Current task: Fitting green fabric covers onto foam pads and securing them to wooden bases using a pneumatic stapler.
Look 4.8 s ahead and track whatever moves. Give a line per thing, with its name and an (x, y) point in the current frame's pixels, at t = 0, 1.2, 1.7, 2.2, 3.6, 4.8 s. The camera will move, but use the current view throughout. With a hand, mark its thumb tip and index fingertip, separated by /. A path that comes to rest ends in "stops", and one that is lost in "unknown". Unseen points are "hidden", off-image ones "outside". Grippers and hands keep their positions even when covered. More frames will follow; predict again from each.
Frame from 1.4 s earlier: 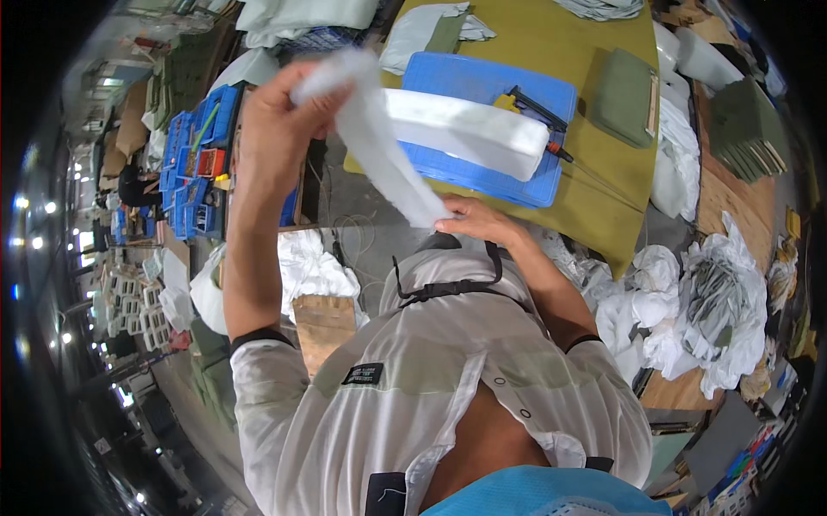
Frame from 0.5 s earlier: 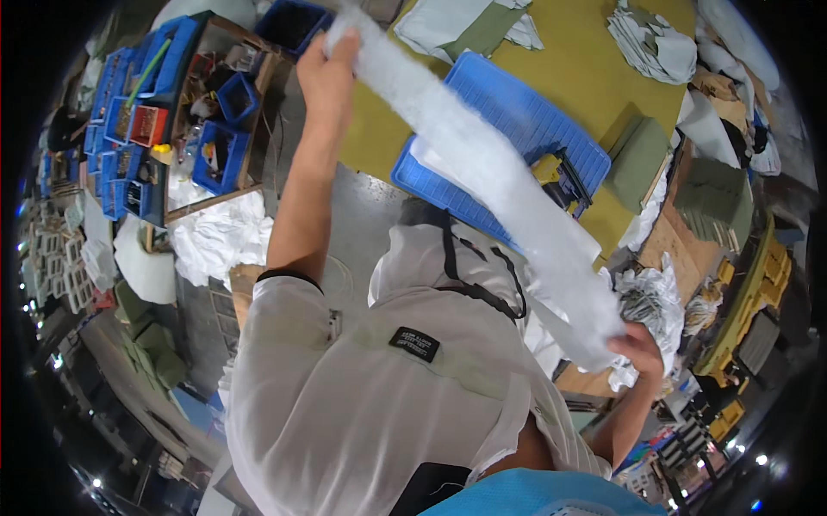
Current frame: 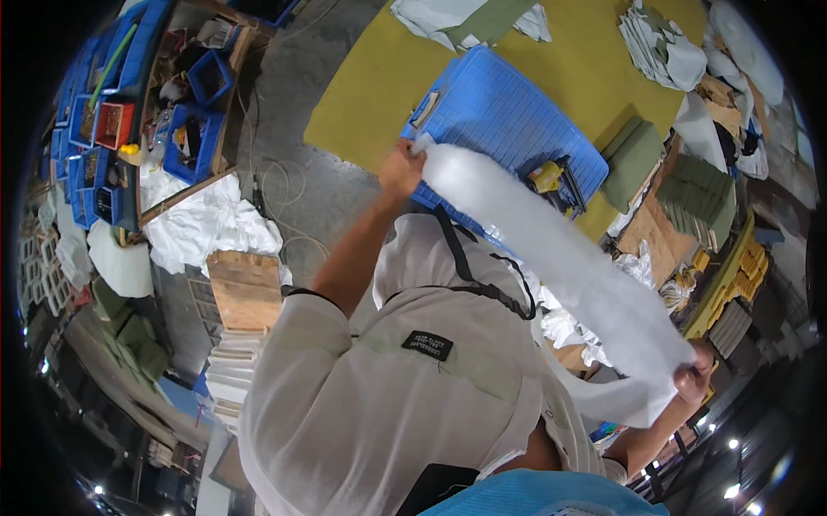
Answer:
long white batting strip: (569, 264) (556, 288) (504, 265) (482, 311) stops
white foam-padded wooden base: (498, 217) (498, 217) (515, 240) (504, 236) (573, 276) (573, 276)
green ribbed fabric cover with white lining: (472, 18) (472, 18) (472, 18) (472, 18) outside (706, 170)
left hand: (421, 156)/(413, 145) (573, 240)/(587, 239) (548, 275)/(538, 249) (530, 253)/(514, 232) (426, 9)/(424, 1) (678, 229)/(720, 227)
right hand: (680, 382)/(683, 352) (561, 260)/(554, 252) (532, 250)/(528, 245) (505, 324)/(511, 317) (618, 292)/(628, 275) (695, 209)/(707, 183)

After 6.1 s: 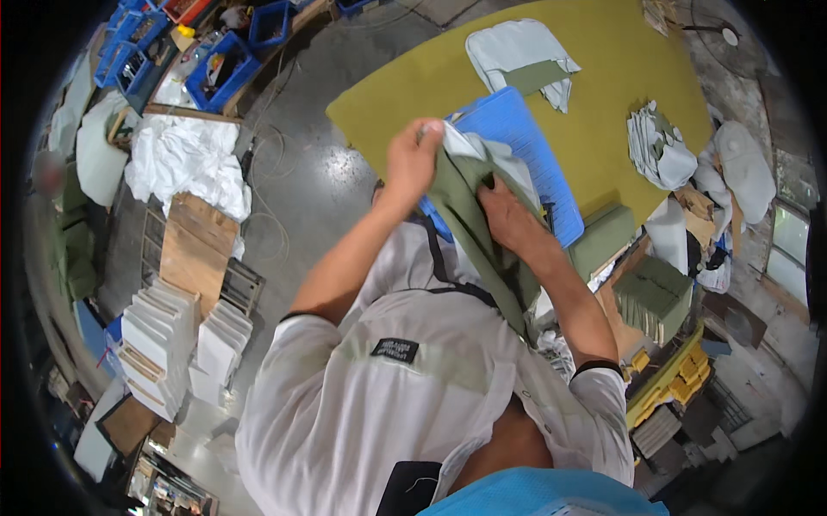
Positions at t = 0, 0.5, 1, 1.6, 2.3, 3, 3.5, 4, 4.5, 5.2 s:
white foam-padded wooden base: (539, 289) (539, 289) (539, 289) (539, 289) (539, 289) (539, 289) hidden hidden hidden (497, 248)
green ribbed fabric cover with white lining: (478, 213) (459, 199) (478, 206) (533, 221) (547, 230) (581, 312) (543, 293) (530, 275) stops
left hand: (440, 128)/(441, 128) (429, 146)/(419, 147) (437, 140)/(451, 149) (493, 251)/(507, 250) (490, 260)/(507, 263) (517, 280)/(534, 285) (513, 286)/(529, 291) (501, 274)/(500, 266) (521, 287)/(532, 293) (505, 303)/(518, 312)
right hand: (490, 211)/(479, 199) (479, 210)/(460, 173) (503, 241)/(496, 203) (526, 282)/(532, 289) (539, 291)/(530, 302) (561, 260)/(568, 266) (556, 330)/(546, 322) (557, 299)/(543, 302) (547, 271)/(534, 272) (527, 270)/(514, 272)

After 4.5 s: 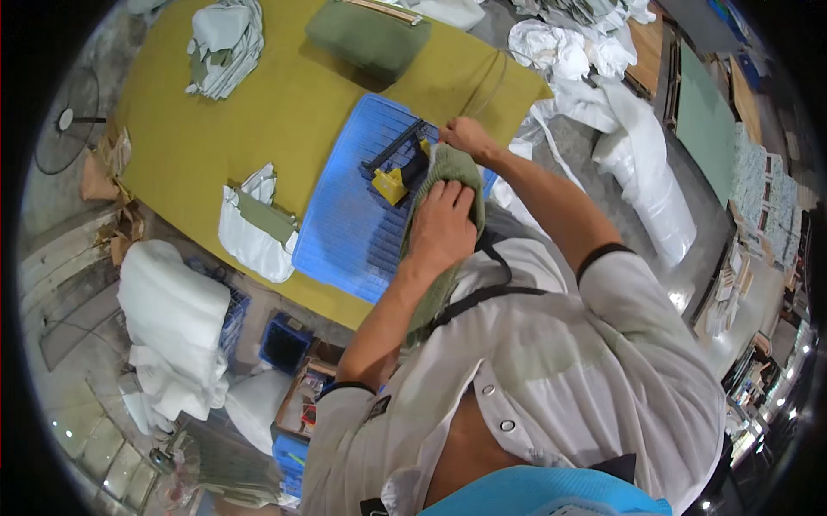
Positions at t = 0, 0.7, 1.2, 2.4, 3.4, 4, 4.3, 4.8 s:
white foam-padded wooden base: hidden (438, 235) (454, 247) (464, 224) (461, 222) (414, 305) (406, 347) (404, 314)
green ribbed fabric cover with white lining: (446, 213) (456, 223) (458, 241) (466, 222) (460, 222) (416, 301) (408, 341) (405, 309)
left hand: (466, 217)/(467, 193) (490, 234)/(495, 206) (443, 189)/(456, 186) (472, 150)/(465, 157) (393, 288)/(376, 280) (368, 352)/(371, 335) (403, 344)/(398, 342) (390, 331)/(392, 324)
right hand: (438, 128)/(448, 134) (449, 143)/(460, 149) (476, 152)/(471, 166) (483, 140)/(481, 155) (514, 134)/(494, 146) (442, 234)/(436, 228) (369, 358)/(360, 349) (379, 329)/(376, 318)

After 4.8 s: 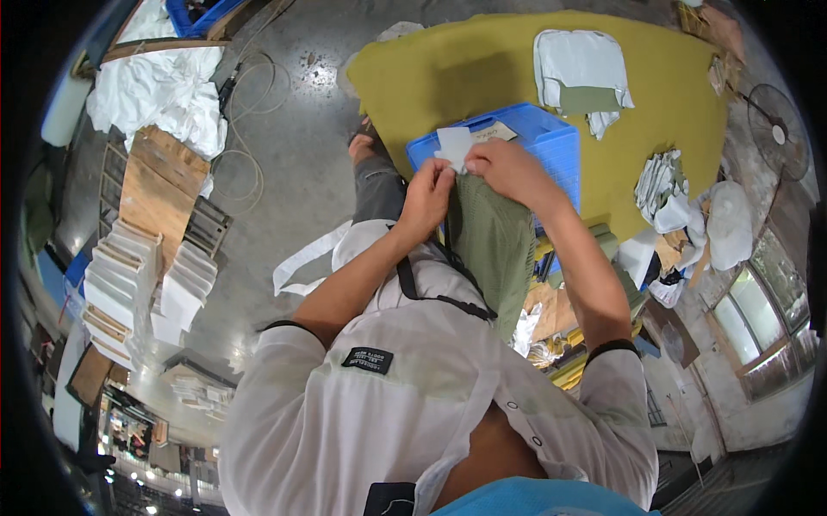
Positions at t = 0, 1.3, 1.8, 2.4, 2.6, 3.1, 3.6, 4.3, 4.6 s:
white foam-padded wooden base: (494, 248) (483, 235) (501, 253) (470, 253) (482, 257) (480, 232) (528, 271) (502, 276) (520, 318)
green ribbed fabric cover with white lining: (494, 248) (483, 235) (501, 253) (470, 253) (482, 257) (480, 232) (511, 280) (512, 275) (526, 316)
left hand: (453, 170)/(452, 173) (434, 127)/(441, 137) (520, 191)/(520, 185) (476, 148)/(478, 165) (473, 154)/(473, 157) (487, 150)/(479, 155) (538, 161)/(544, 166) (489, 169)/(520, 161) (532, 292)/(545, 291)
right hand: (469, 165)/(474, 163) (440, 131)/(445, 142) (442, 130)/(443, 141) (541, 325)/(535, 314) (514, 327)/(509, 305) (490, 291)/(491, 273) (548, 334)/(547, 312) (511, 339)/(512, 318) (503, 344)/(508, 337)

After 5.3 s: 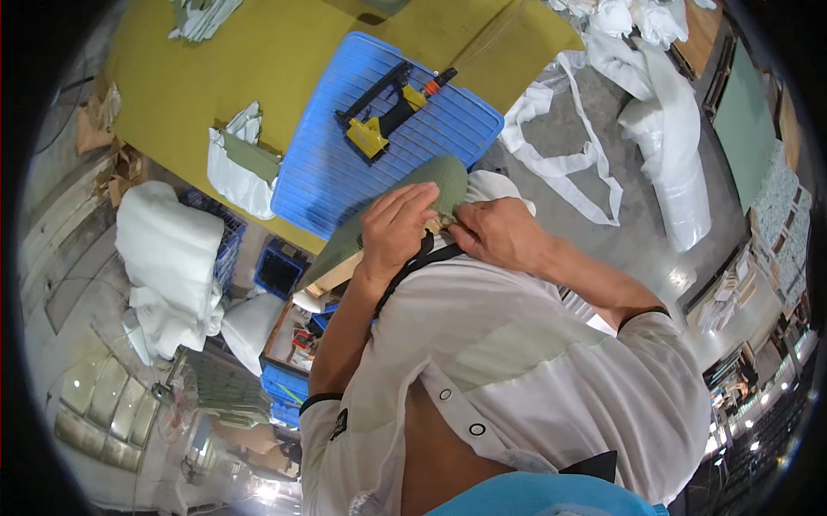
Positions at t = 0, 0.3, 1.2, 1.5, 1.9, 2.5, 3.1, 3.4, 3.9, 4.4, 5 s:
white foam-padded wooden base: (355, 258) (367, 246) (357, 245) (356, 243) (361, 241) (353, 246) (354, 246) (356, 251) (359, 247) (354, 256) (350, 257)
green ribbed fabric cover with white lining: (413, 187) (428, 185) (387, 200) (386, 200) (390, 197) (362, 217) (370, 212) (371, 215) (359, 221) (368, 215) (342, 243)
yellow and black pneumatic stapler: (388, 116) (388, 116) (388, 116) (388, 116) (388, 116) (384, 115) (498, 165) (490, 203) (488, 219) (482, 223) (462, 179)
left hand: (432, 212)/(433, 194) (434, 223)/(416, 187) (460, 200)/(428, 210) (458, 190)/(425, 211) (455, 203)/(432, 220) (443, 208)/(421, 220) (434, 204)/(421, 219) (436, 208)/(423, 221) (441, 171)/(424, 193) (425, 192)/(409, 209) (418, 218)/(407, 206)
right hand: (458, 236)/(473, 230) (455, 227)/(472, 227) (469, 215)/(468, 210) (460, 180)/(435, 160) (464, 178)/(434, 156) (389, 122)/(366, 108) (524, 196)/(513, 169) (515, 220)/(494, 190) (517, 224)/(491, 198) (511, 230)/(484, 202) (480, 190)/(463, 166)

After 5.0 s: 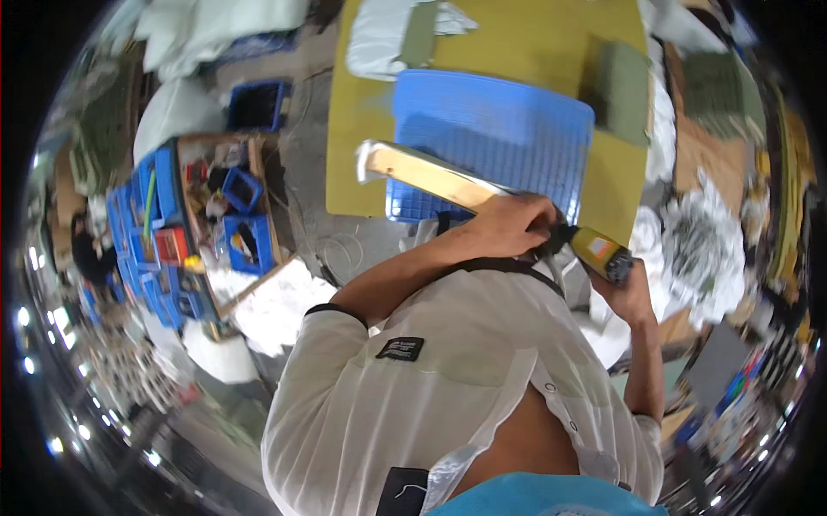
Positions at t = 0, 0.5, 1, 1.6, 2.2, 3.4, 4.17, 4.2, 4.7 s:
white foam-padded wooden base: (452, 184) (400, 181) (401, 188) (410, 181) (416, 193) (407, 205) (394, 208) (394, 207) (455, 237)
green ribbed fabric cover with white lining: (465, 172) (400, 164) (392, 167) (381, 170) (376, 178) (373, 188) (373, 189) (372, 189) (455, 237)
yellow and black pneumatic stapler: (597, 252) (419, 172) (421, 170) (423, 154) (383, 169) (381, 193) (386, 207) (390, 207) (596, 281)
left hand: (541, 233)/(545, 220) (368, 162)/(363, 151) (375, 184)/(375, 180) (404, 211)/(391, 178) (407, 211)/(390, 182) (394, 218)/(384, 205) (385, 223)/(379, 212) (381, 223)/(377, 214) (403, 187)/(415, 204)
right hand: (592, 265)/(595, 246) (436, 207)/(452, 154) (439, 208)/(446, 158) (441, 194)/(450, 146) (412, 190)/(413, 170) (417, 208)/(401, 179) (422, 227)/(417, 193) (427, 228)/(420, 193) (583, 282)/(593, 293)

